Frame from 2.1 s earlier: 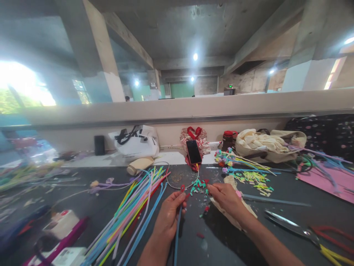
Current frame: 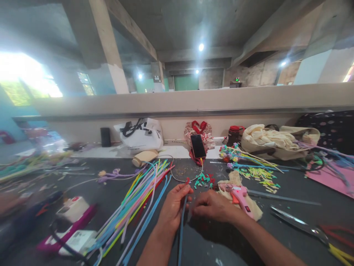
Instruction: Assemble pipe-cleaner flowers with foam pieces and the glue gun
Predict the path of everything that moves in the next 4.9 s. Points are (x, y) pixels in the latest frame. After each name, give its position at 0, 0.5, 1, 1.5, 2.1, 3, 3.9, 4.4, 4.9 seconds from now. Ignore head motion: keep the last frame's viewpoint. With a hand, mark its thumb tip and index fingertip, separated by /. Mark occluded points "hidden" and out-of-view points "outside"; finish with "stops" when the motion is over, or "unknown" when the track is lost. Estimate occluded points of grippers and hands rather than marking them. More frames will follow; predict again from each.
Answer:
blue pipe cleaner with red flower tip: (183, 218) (180, 216) (185, 218) (185, 217) (185, 213) (186, 215) (187, 218) (211, 225) (218, 217)
pink glue gun: (240, 196) (240, 196) (240, 196) (240, 196) (240, 196) (240, 196) (243, 185) (240, 189) (260, 179)
left hand: (191, 186)/(190, 190) (191, 187)/(189, 189) (195, 190)/(191, 190) (195, 189)/(192, 192) (195, 189)/(191, 191) (198, 192)/(194, 192) (199, 192)/(195, 193) (232, 195)/(227, 194) (232, 199)/(228, 199)
right hand: (197, 211)/(198, 219) (200, 198)/(201, 200) (198, 194)/(199, 196) (209, 188)/(212, 194) (205, 191)/(204, 197) (271, 197)/(267, 199) (245, 193)/(245, 192) (241, 198)/(241, 196) (254, 186)/(255, 183)

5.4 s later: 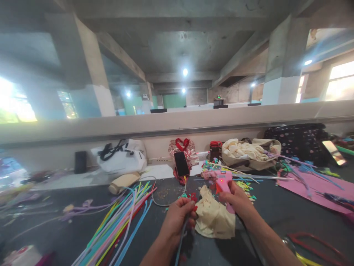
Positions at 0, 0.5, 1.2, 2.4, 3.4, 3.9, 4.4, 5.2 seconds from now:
blue pipe cleaner with red flower tip: (184, 230) (165, 238) (168, 242) (169, 242) (169, 241) (164, 239) (168, 243) (168, 243)
pink glue gun: (224, 185) (204, 204) (203, 211) (200, 211) (199, 213) (211, 203) (212, 206) (213, 211)
left hand: (196, 203)/(193, 206) (177, 210)/(174, 213) (178, 214)/(176, 215) (179, 214)/(177, 217) (179, 215)/(177, 217) (175, 210)/(173, 213) (181, 216)/(178, 217) (180, 214)/(178, 219)
right hand: (220, 194)/(217, 186) (203, 215)/(201, 214) (204, 232)/(202, 221) (199, 230)/(202, 227) (199, 232)/(201, 221) (211, 209)/(213, 219) (197, 221)/(200, 224) (185, 216)/(187, 221)

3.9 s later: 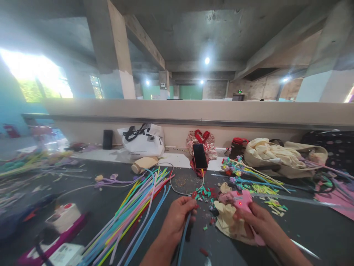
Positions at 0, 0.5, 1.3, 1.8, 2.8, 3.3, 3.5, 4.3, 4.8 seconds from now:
blue pipe cleaner with red flower tip: (186, 228) (191, 233) (192, 233) (192, 233) (188, 245) (188, 245) (188, 244) (188, 239) (192, 239)
pink glue gun: (242, 204) (245, 208) (250, 215) stops
left hand: (198, 202)/(194, 204) (206, 209)/(202, 210) (204, 207)/(201, 212) (205, 210)/(200, 210) (207, 225)/(206, 227) (205, 226)/(205, 227) (208, 222)/(206, 225) (202, 211)/(203, 217) (206, 217)/(203, 225)
right hand: (239, 210)/(238, 221) (224, 220)/(225, 223) (210, 211)/(211, 216) (208, 213)/(209, 220) (214, 214)/(213, 222) (213, 217)/(212, 222) (213, 216)/(213, 223) (218, 200)/(210, 201) (209, 225)/(202, 215)

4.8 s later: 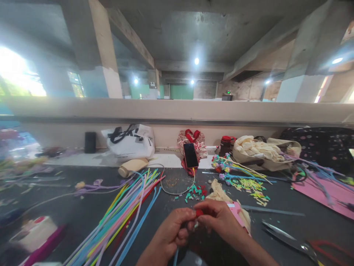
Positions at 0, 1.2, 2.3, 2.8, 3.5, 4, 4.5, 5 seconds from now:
blue pipe cleaner with red flower tip: (181, 238) (191, 225) (189, 224) (188, 232) (192, 227) (191, 223) (186, 237) (191, 228)
left hand: (195, 215)/(193, 223) (201, 209)/(196, 213) (195, 202)/(198, 209) (200, 211)/(198, 225) (201, 213)/(203, 218) (203, 215)/(200, 214) (202, 214)/(200, 224) (200, 213)/(202, 217)
right hand: (199, 222)/(192, 213) (201, 218)/(199, 204) (202, 211)/(198, 210) (203, 216)/(196, 207) (206, 202)/(204, 205) (202, 212)/(200, 211) (202, 218)/(197, 208) (202, 218)/(199, 206)

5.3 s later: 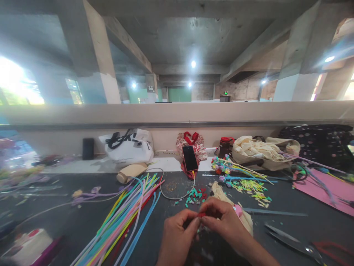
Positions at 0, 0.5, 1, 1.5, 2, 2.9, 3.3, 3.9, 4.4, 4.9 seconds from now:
blue pipe cleaner with red flower tip: (192, 235) (192, 234) (191, 232) (190, 236) (190, 242) (188, 247) (188, 247) (183, 240) (174, 236) (177, 239)
left hand: (201, 218)/(203, 225) (201, 217)/(203, 222) (201, 218)/(203, 217) (203, 217)/(201, 222) (204, 223)/(203, 229) (199, 215)/(205, 227) (202, 218)/(202, 229) (192, 211)/(193, 219) (183, 203)/(184, 206) (187, 207)/(188, 209)
right hand: (202, 220)/(201, 217) (203, 221)/(200, 209) (211, 202)/(215, 217) (202, 216)/(198, 210) (202, 219)/(202, 221) (202, 216)/(201, 218) (205, 207)/(200, 203) (197, 226)/(196, 222) (208, 203)/(213, 217) (198, 231)/(195, 228)

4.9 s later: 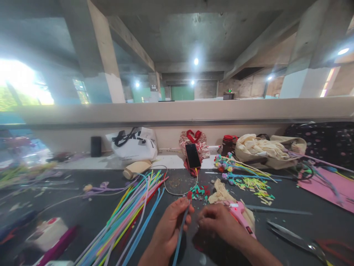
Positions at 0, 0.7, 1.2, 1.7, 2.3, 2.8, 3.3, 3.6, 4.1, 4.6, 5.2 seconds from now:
blue pipe cleaner with red flower tip: (181, 231) (173, 228) (180, 221) (190, 225) (189, 229) (189, 230) (188, 231) (190, 233) (179, 235) (174, 245) (176, 242)
left hand: (190, 202)/(191, 203) (184, 196)/(184, 197) (191, 202)/(188, 202) (199, 210)/(200, 210) (200, 210)/(201, 215) (199, 208)/(199, 213) (197, 207)/(201, 213) (199, 207)/(203, 214) (191, 199)/(193, 203) stops
right hand: (201, 224)/(198, 222) (202, 194)/(200, 200) (198, 200)/(193, 189) (200, 212)/(198, 206) (201, 211)/(201, 209) (201, 202)/(197, 199) (202, 197)/(200, 202) (200, 201)/(199, 206) (210, 194)/(208, 193) (214, 209)/(216, 219) (206, 216)/(206, 218)

